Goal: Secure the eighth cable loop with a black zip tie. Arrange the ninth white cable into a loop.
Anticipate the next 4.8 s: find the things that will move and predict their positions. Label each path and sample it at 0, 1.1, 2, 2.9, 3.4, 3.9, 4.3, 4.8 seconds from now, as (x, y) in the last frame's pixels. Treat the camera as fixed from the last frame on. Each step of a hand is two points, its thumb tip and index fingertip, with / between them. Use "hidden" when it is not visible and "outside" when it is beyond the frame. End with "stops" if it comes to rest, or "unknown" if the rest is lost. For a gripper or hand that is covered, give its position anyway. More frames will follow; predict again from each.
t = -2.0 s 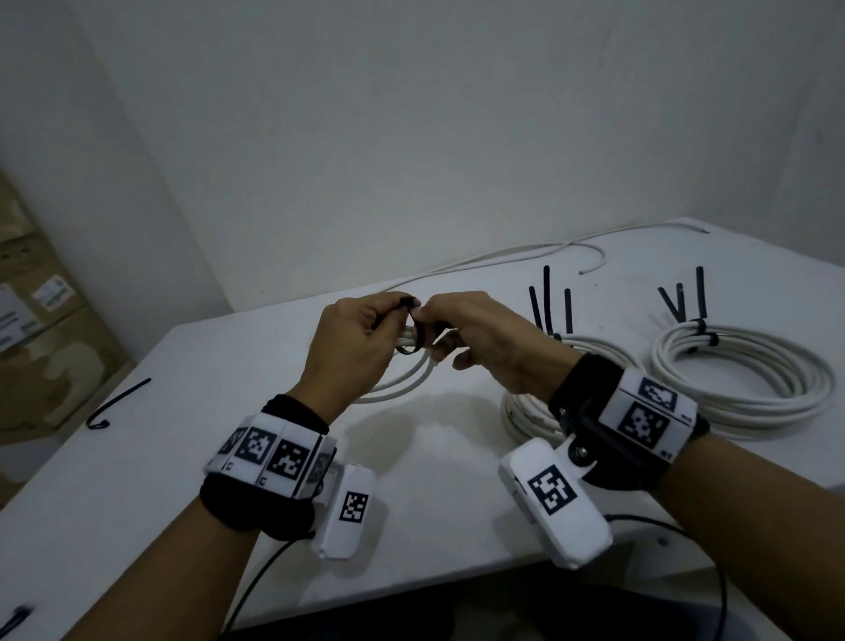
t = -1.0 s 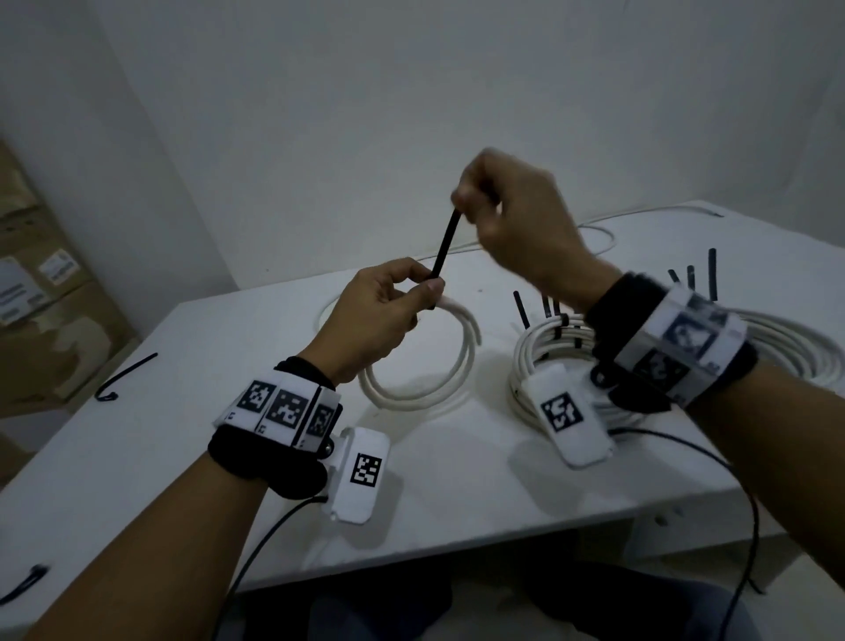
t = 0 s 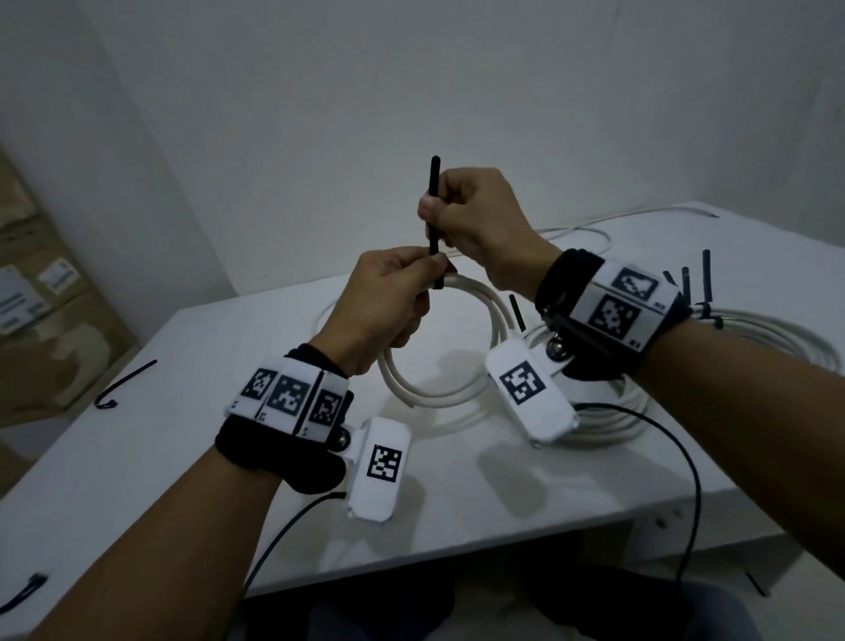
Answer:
white cable (eighth loop): (442, 341) (450, 292) (577, 356) stops
black zip tie: (434, 221) (485, 185) (581, 277) (574, 275) stops
white cable (ninth loop): (561, 227) (561, 227) (561, 227) (561, 227) (561, 227) (339, 260) (371, 165) (420, 4)
left hand: (438, 252)/(450, 277) (381, 242)/(404, 269) (527, 327)/(513, 367) (345, 313)/(344, 322) (318, 301)/(303, 302) (346, 285)/(331, 272) (349, 171)/(356, 190) (320, 125)/(332, 131)
right hand: (424, 203)/(436, 217) (489, 253)/(483, 271) (627, 336)/(623, 336) (431, 300)/(437, 300) (365, 267)/(366, 267) (371, 269)/(371, 271) (419, 174)/(413, 173) (551, 25)/(553, 61)

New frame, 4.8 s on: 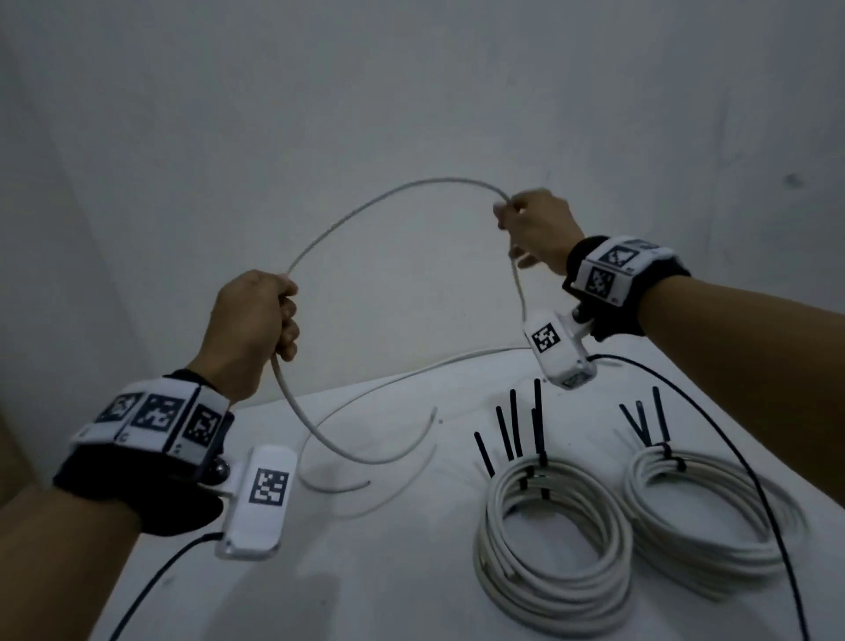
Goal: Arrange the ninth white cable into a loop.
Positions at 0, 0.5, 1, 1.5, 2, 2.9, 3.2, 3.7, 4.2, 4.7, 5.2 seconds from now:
white cable (ninth loop): (383, 198) (315, 213) (258, 292) (286, 229) (383, 260) (372, 340) (421, 395) (416, 476) (420, 484) (407, 491) (428, 491)
left hand: (282, 282)/(294, 288) (384, 322)/(367, 310) (185, 273)/(217, 306) (307, 329)/(230, 277) (414, 258)/(415, 276) (342, 329)/(357, 361) (361, 357)/(377, 382) (382, 359)/(381, 391) (384, 368)/(392, 391) (392, 371)/(384, 392) (401, 377)/(398, 402)
right hand: (496, 204)/(500, 229) (393, 237)/(409, 264) (436, 423)/(465, 457) (442, 255)/(462, 291) (394, 261)/(419, 300) (535, 373)/(532, 397) (490, 371)/(485, 391) (469, 324)/(455, 325) (439, 390)/(420, 403) (447, 433)/(424, 435) (431, 378)/(434, 407)

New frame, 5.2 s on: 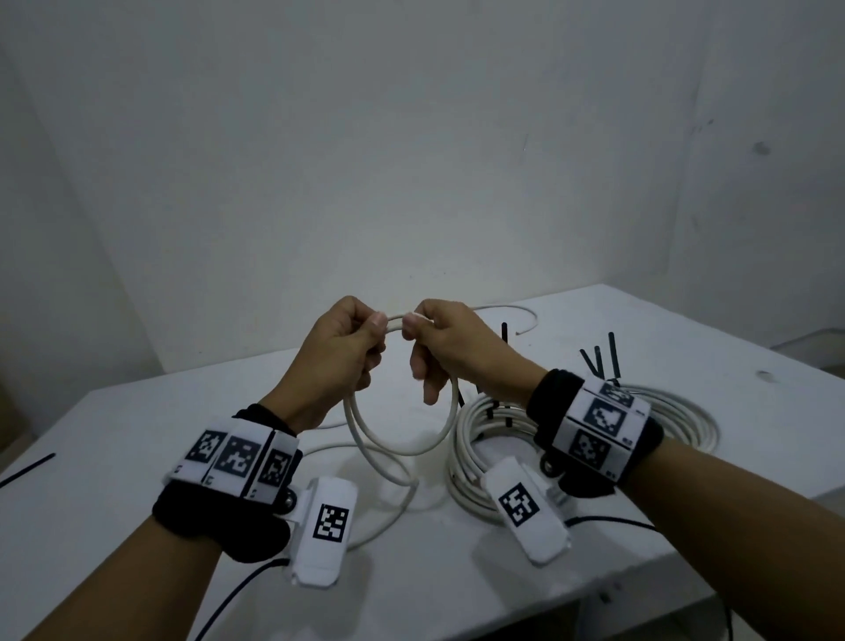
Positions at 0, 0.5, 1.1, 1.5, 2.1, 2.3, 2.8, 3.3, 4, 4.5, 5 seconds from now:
white cable (ninth loop): (400, 394) (385, 384) (356, 336) (347, 376) (381, 392) (387, 389) (389, 386) (400, 381) (385, 316) (378, 302) (315, 290)
left hand: (380, 312)/(377, 332) (357, 297)/(355, 318) (309, 261)/(301, 278) (293, 310)/(285, 324) (343, 320)/(334, 339) (349, 319)/(341, 342) (363, 310)/(360, 328) (358, 309)/(352, 317) (340, 244)/(351, 275) (333, 243)/(350, 261) (243, 235)/(260, 256)
right hand: (407, 312)/(409, 338) (392, 304)/(396, 328) (394, 389)/(384, 380) (412, 332)/(392, 333) (428, 338)/(403, 324) (422, 330)/(395, 323) (403, 310)/(382, 312) (395, 303)/(388, 319) (398, 243)/(386, 249) (393, 226)/(376, 224) (321, 421)/(291, 479)

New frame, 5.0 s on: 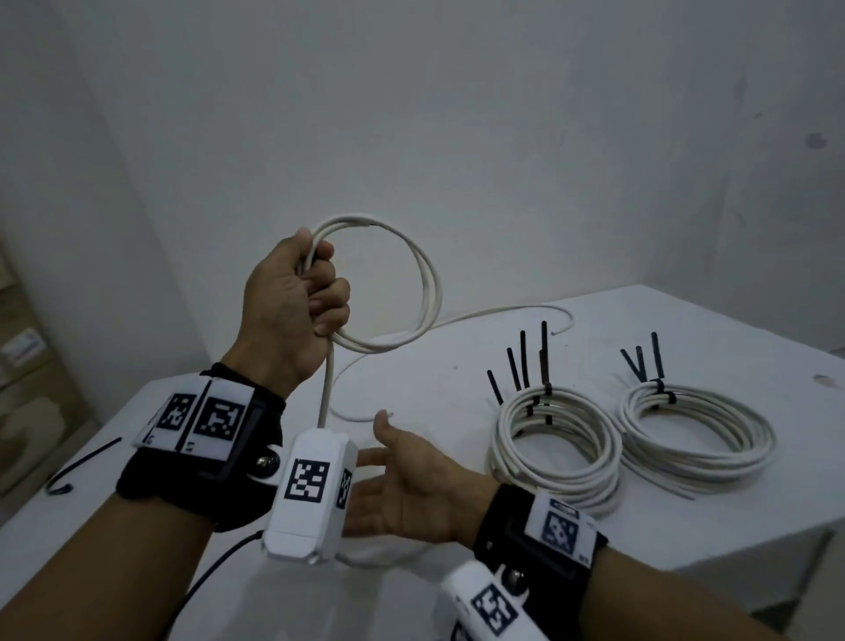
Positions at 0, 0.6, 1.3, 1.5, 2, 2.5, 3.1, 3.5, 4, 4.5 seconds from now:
white cable (ninth loop): (372, 286) (334, 314) (314, 397) (340, 392) (389, 395) (406, 404) (408, 409) (382, 409) (276, 464) (3, 564)
left hand: (308, 234)/(325, 254) (266, 260)/(282, 284) (251, 339)/(263, 367) (285, 337)/(296, 366) (348, 333)/(359, 362) (375, 338)/(383, 368) (386, 357)/(365, 351) (364, 362)/(351, 376) (273, 393)/(239, 422) (21, 459)/outside
right hand: (372, 411)/(342, 465) (325, 429)/(308, 505) (370, 347)/(348, 345) (394, 345)/(372, 340) (423, 328)/(404, 340) (396, 347)/(407, 340) (400, 347)/(417, 366) (379, 347)/(399, 368) (300, 396)/(314, 431) (155, 495)/(161, 509)

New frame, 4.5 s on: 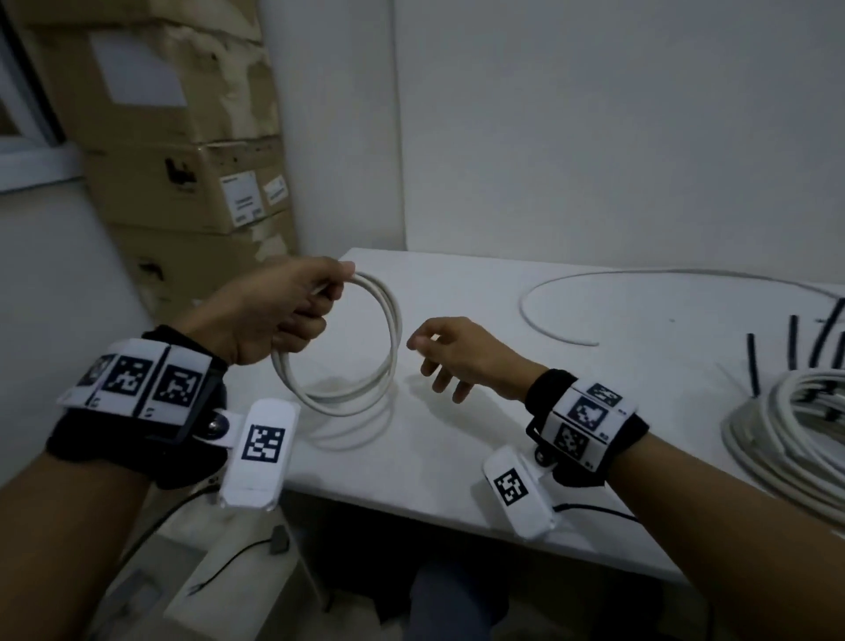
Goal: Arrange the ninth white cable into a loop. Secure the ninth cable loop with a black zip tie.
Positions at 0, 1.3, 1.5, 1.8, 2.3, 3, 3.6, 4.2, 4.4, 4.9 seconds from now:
white cable (ninth loop): (338, 342) (424, 333) (553, 325) (679, 349) (713, 364) (740, 355) (725, 363) (762, 398) (778, 398) (786, 368)
black zip tie: hidden (510, 320) (613, 343) (749, 253) (825, 271) outside outside outside outside outside
left hand: (355, 265)/(333, 291) (428, 241)/(420, 290) (539, 229)/(547, 284) (659, 269)/(665, 310) (715, 276)/(727, 280) (729, 294)/(782, 288) (723, 303)/(759, 305) (758, 308)/(794, 313) (787, 308)/(793, 313) (807, 287)/(798, 311)
right hand: (416, 335)/(411, 349) (519, 355)/(527, 359) (591, 393)/(592, 397) (686, 325)/(680, 331) (737, 355)/(742, 345) (792, 297)/(821, 278) (785, 305)/(794, 287) (782, 299)/(787, 311) (784, 289)/(799, 306) outside

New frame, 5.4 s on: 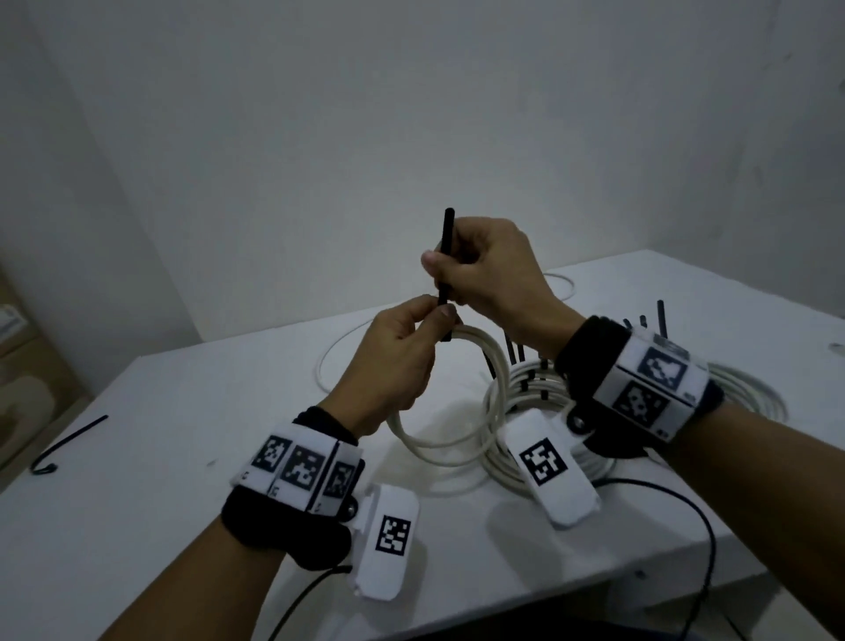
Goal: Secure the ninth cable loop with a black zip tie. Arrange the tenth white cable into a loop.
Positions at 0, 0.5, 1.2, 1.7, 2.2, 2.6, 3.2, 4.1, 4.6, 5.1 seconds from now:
white cable (ninth loop): (446, 390) (442, 379) (534, 383) (551, 398) stops
black zip tie: (446, 268) (412, 256) (523, 298) (534, 324) (529, 333) hidden hidden hidden hidden hidden
white cable (tenth loop): (357, 328) (357, 328) (357, 328) (357, 328) (357, 328) (381, 303) (314, 358) (334, 278) (329, 303) (297, 303)
left hand: (443, 299)/(455, 329) (422, 277)/(417, 305) (487, 354)/(484, 351) (525, 369)/(492, 378) (376, 363)/(383, 353) (338, 393)/(345, 395) (372, 273)/(356, 296) (316, 277)/(347, 284) (321, 259)/(335, 280) (293, 254)/(311, 284)
right hand: (420, 253)/(437, 268) (455, 322)/(464, 344) (560, 337)/(553, 349) (561, 376)/(570, 357) (476, 293)/(490, 295) (390, 349)/(403, 349) (374, 283)/(386, 300) (377, 284)/(367, 287) (355, 227)/(366, 239) (393, 258)/(394, 270)

